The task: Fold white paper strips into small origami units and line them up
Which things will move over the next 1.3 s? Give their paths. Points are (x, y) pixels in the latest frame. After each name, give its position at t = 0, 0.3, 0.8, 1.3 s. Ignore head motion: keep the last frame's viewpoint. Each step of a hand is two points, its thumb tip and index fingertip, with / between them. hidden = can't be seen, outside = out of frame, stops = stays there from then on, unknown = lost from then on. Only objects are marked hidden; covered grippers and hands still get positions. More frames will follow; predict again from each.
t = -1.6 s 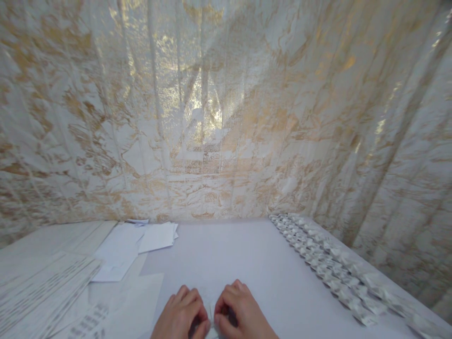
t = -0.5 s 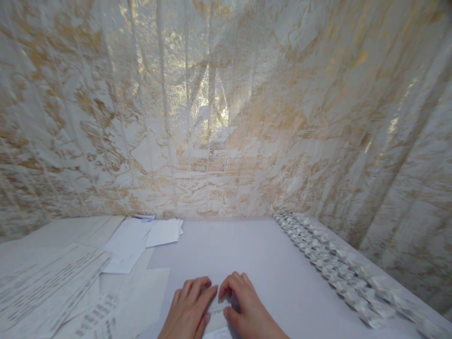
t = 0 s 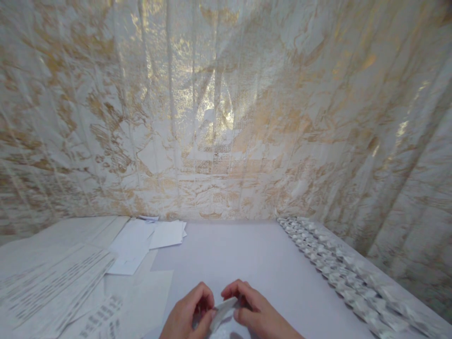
small folded white paper: (223, 311) (225, 304) (220, 320) (219, 309)
right hand: (241, 321)/(224, 299) (230, 309)/(230, 309) (230, 326)/(226, 320) (228, 309)/(228, 311)

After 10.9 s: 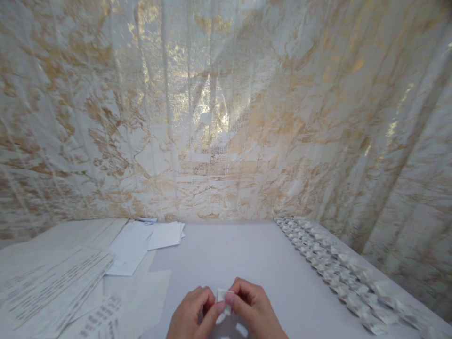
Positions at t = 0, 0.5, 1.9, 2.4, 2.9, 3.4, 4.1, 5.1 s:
small folded white paper: (223, 300) (220, 307) (221, 311) (224, 306) (221, 301) (224, 304) (225, 302) (221, 296)
left hand: (221, 300)/(210, 321) (212, 314)/(217, 308) (210, 304)/(215, 305) (212, 306)/(228, 297) (216, 305)/(219, 300) (217, 307)/(217, 314) (211, 306)/(219, 304) (221, 292)/(222, 295)
right hand: (226, 296)/(229, 312) (232, 304)/(223, 311) (228, 302)/(225, 298) (239, 307)/(229, 293) (230, 305)/(223, 306) (230, 305)/(228, 308) (241, 302)/(231, 296) (217, 299)/(222, 300)

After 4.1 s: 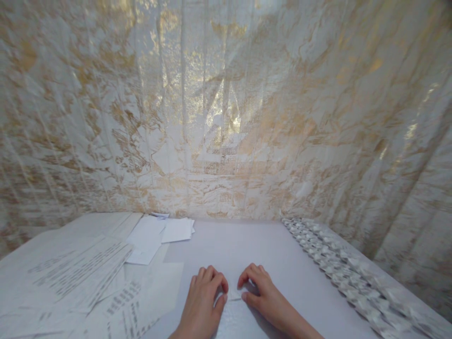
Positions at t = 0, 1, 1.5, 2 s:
left hand: (222, 298)/(229, 297) (232, 284)/(233, 288) (235, 289)/(232, 296) (236, 290)/(239, 290)
right hand: (250, 297)/(240, 290) (228, 291)/(233, 292) (228, 299)/(232, 290) (232, 293)/(232, 285)

